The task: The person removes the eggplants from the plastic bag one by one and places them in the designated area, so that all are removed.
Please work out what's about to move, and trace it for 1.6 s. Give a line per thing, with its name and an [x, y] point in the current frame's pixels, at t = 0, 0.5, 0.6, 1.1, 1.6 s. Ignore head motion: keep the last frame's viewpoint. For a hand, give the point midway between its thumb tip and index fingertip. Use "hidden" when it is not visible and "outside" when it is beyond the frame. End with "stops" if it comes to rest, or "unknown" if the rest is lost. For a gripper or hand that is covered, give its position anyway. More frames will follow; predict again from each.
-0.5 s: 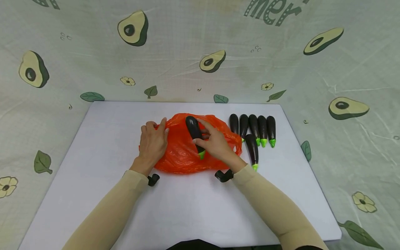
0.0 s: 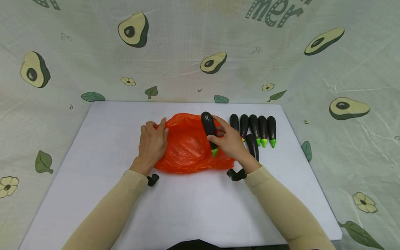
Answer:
dark purple eggplant with green stem: [210, 132] [230, 129] [237, 129] [266, 146] [266, 156]
right hand: [210, 126] [234, 123] [241, 122] [270, 141] [269, 150]

